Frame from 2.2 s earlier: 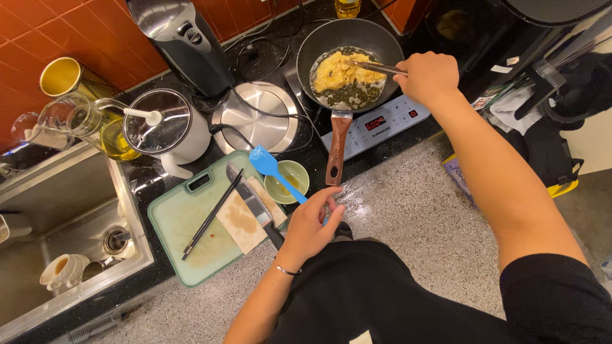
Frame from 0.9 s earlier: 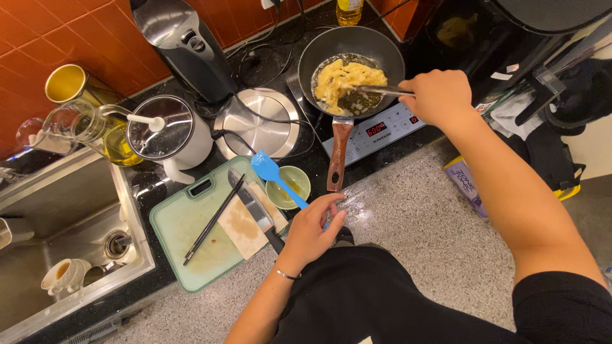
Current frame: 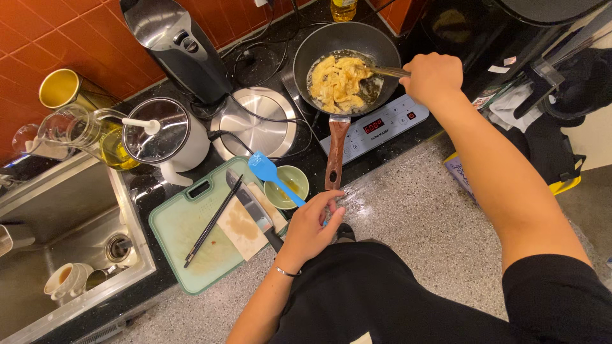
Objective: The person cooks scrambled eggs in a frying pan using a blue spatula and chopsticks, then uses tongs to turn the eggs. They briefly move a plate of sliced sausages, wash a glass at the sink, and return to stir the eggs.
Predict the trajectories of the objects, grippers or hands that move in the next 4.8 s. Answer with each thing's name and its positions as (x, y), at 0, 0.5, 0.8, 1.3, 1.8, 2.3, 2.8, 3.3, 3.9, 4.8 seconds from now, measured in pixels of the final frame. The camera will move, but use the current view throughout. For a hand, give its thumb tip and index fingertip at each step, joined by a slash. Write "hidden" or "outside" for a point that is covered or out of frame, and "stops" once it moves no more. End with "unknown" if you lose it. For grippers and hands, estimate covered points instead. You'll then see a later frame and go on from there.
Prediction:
metal tongs: (392, 72) (392, 74) (403, 73) (388, 78) (383, 83) (386, 84) (357, 80) (397, 61) (395, 71) (388, 74)
scrambled eggs: (339, 82) (342, 80) (345, 82) (347, 78) (351, 76) (348, 80) (348, 79) (356, 77) (357, 78) (341, 81)
left hand: (344, 214)/(342, 195) (342, 214)/(341, 194) (341, 213)/(340, 195) (339, 213)/(338, 194) (337, 212)/(335, 194) (334, 213)/(332, 195) stops
right hand: (402, 82)/(407, 71) (403, 85)/(407, 73) (408, 91)/(422, 75) (394, 92)/(404, 82) (395, 93)/(404, 88) (397, 94)/(403, 84) (372, 88)/(378, 72) (409, 71)/(414, 63) (402, 87)/(425, 80) (397, 85)/(401, 77)

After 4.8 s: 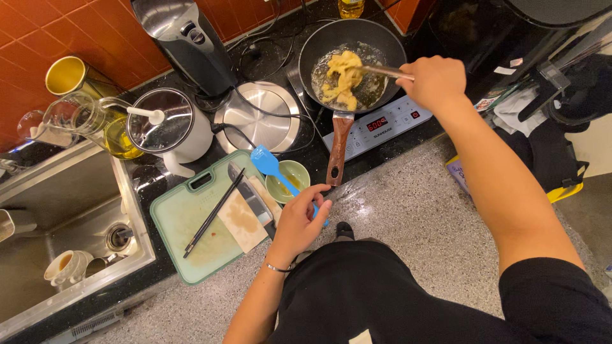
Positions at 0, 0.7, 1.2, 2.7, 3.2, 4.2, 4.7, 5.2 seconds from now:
metal tongs: (390, 73) (409, 64) (409, 81) (374, 86) (368, 90) (430, 87) (411, 97) (314, 155)
scrambled eggs: (343, 78) (365, 67) (358, 80) (354, 79) (346, 80) (360, 78) (360, 78) hidden
left hand: (330, 206)/(328, 189) (331, 206)/(330, 190) (332, 208)/(331, 191) (334, 210)/(332, 192) (332, 208)/(330, 192) (324, 211)/(319, 194) (275, 252)/(272, 238) (182, 343)/(182, 326)
right hand: (398, 83)/(403, 76) (418, 76)/(425, 67) (424, 100)/(432, 80) (389, 101)/(394, 82) (382, 100)/(390, 91) (434, 118)/(442, 106) (421, 138)/(429, 127) (251, 224)/(244, 207)

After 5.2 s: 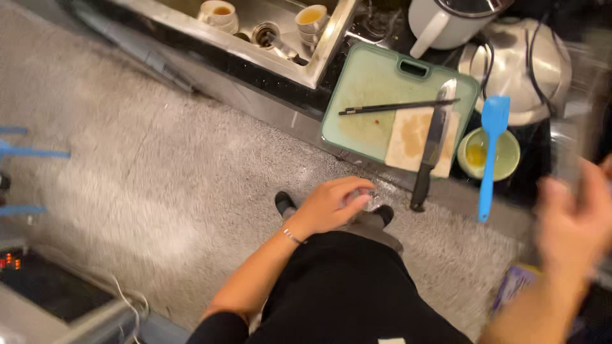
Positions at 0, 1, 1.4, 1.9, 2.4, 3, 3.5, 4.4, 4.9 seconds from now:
metal tongs: (570, 167) (375, 94) (391, 105) stops
left hand: (365, 202)/(369, 189) (234, 99)/(243, 92) (242, 14)/(245, 6) outside outside outside outside outside outside
right hand: (511, 175)/(531, 156) (375, 81)/(374, 82) (314, 7)/(314, 5) outside outside outside outside outside (249, 9)/outside

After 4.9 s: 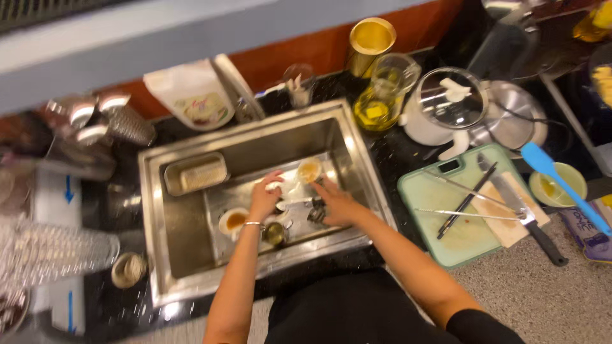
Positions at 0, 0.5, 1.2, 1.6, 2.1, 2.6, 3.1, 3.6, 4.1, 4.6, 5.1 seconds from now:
small clear drinking glass: (299, 84) (299, 84) (299, 84) (299, 84) (299, 84) (299, 84) (307, 79) (300, 75) (224, 112) (203, 95) hidden
left hand: (280, 183)/(281, 175) (245, 216)/(233, 212) (246, 216)/(244, 209) (274, 203)/(272, 198) (321, 201)/(319, 192) (315, 186)/(319, 182) (280, 186)/(282, 179) (229, 164)/(223, 153) (170, 86)/(164, 68) (182, 89)/(179, 85) (181, 87)/(178, 81)
right hand: (325, 212)/(317, 184) (310, 195)/(307, 189) (317, 215)/(313, 202) (328, 206)/(325, 187) (360, 213)/(364, 203) (390, 140)/(395, 131) (304, 91)/(329, 59) (285, 84)/(305, 57) (193, 116)/(215, 83) (161, 92)/(186, 65) (161, 87)/(172, 81)

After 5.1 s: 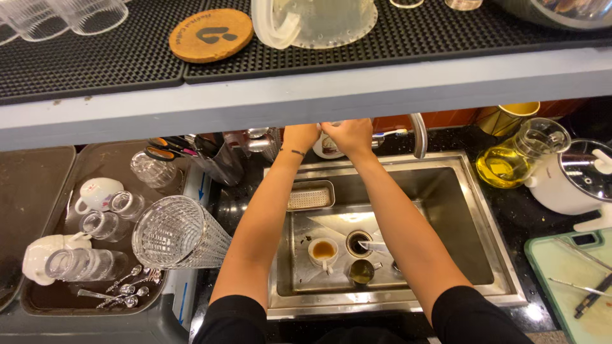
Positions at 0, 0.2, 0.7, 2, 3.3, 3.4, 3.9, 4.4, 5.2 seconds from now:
small clear drinking glass: hidden hidden hidden hidden (430, 197) (431, 194) (405, 178) (411, 173) (401, 182)
left hand: (317, 120)/(316, 114) (317, 118)/(315, 114) (319, 124)/(316, 118) (324, 131)/(319, 122) (412, 148)/(400, 123) (411, 149)/(400, 132) (388, 160)/(394, 162) (393, 162)/(407, 161) (419, 194)/(398, 168)
right hand: (320, 121)/(328, 117) (318, 118)/(327, 113) (320, 124)/(328, 120) (328, 123)/(345, 108) (430, 207)/(460, 184) (426, 207)/(454, 183) (396, 194)/(416, 172) (402, 186)/(423, 163) (429, 173)/(431, 169)

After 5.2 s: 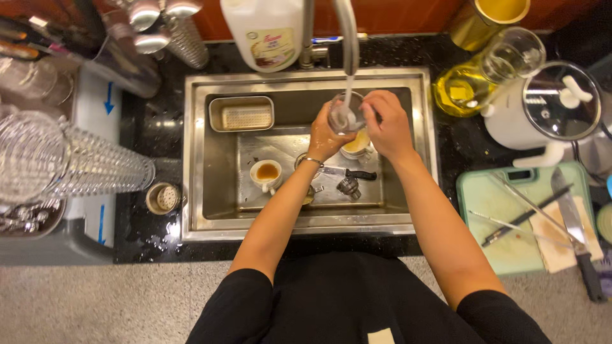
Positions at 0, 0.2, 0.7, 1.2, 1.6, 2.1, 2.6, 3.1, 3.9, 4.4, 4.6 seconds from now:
small clear drinking glass: (347, 113) (344, 112) (350, 109) (363, 106) (376, 58) (372, 35) (378, 29) stops
left hand: (357, 130)/(338, 97) (358, 131)/(339, 97) (371, 134)/(358, 99) (376, 128)/(367, 94) (344, 101)/(350, 120) (342, 97)/(349, 116) (327, 97)/(337, 106) (318, 93)/(319, 86) (316, 53)/(342, 46) (336, 122)/(331, 142) (358, 149)/(352, 158)
right hand: (364, 106)/(366, 102) (380, 111)/(386, 105) (367, 136)/(397, 96) (362, 120)/(394, 84) (367, 67)/(399, 42) (362, 38)/(384, 22) (341, 81)/(338, 93) (357, 151)/(361, 148) (381, 184)/(387, 181) (380, 164)/(380, 164) (386, 162)/(389, 152)

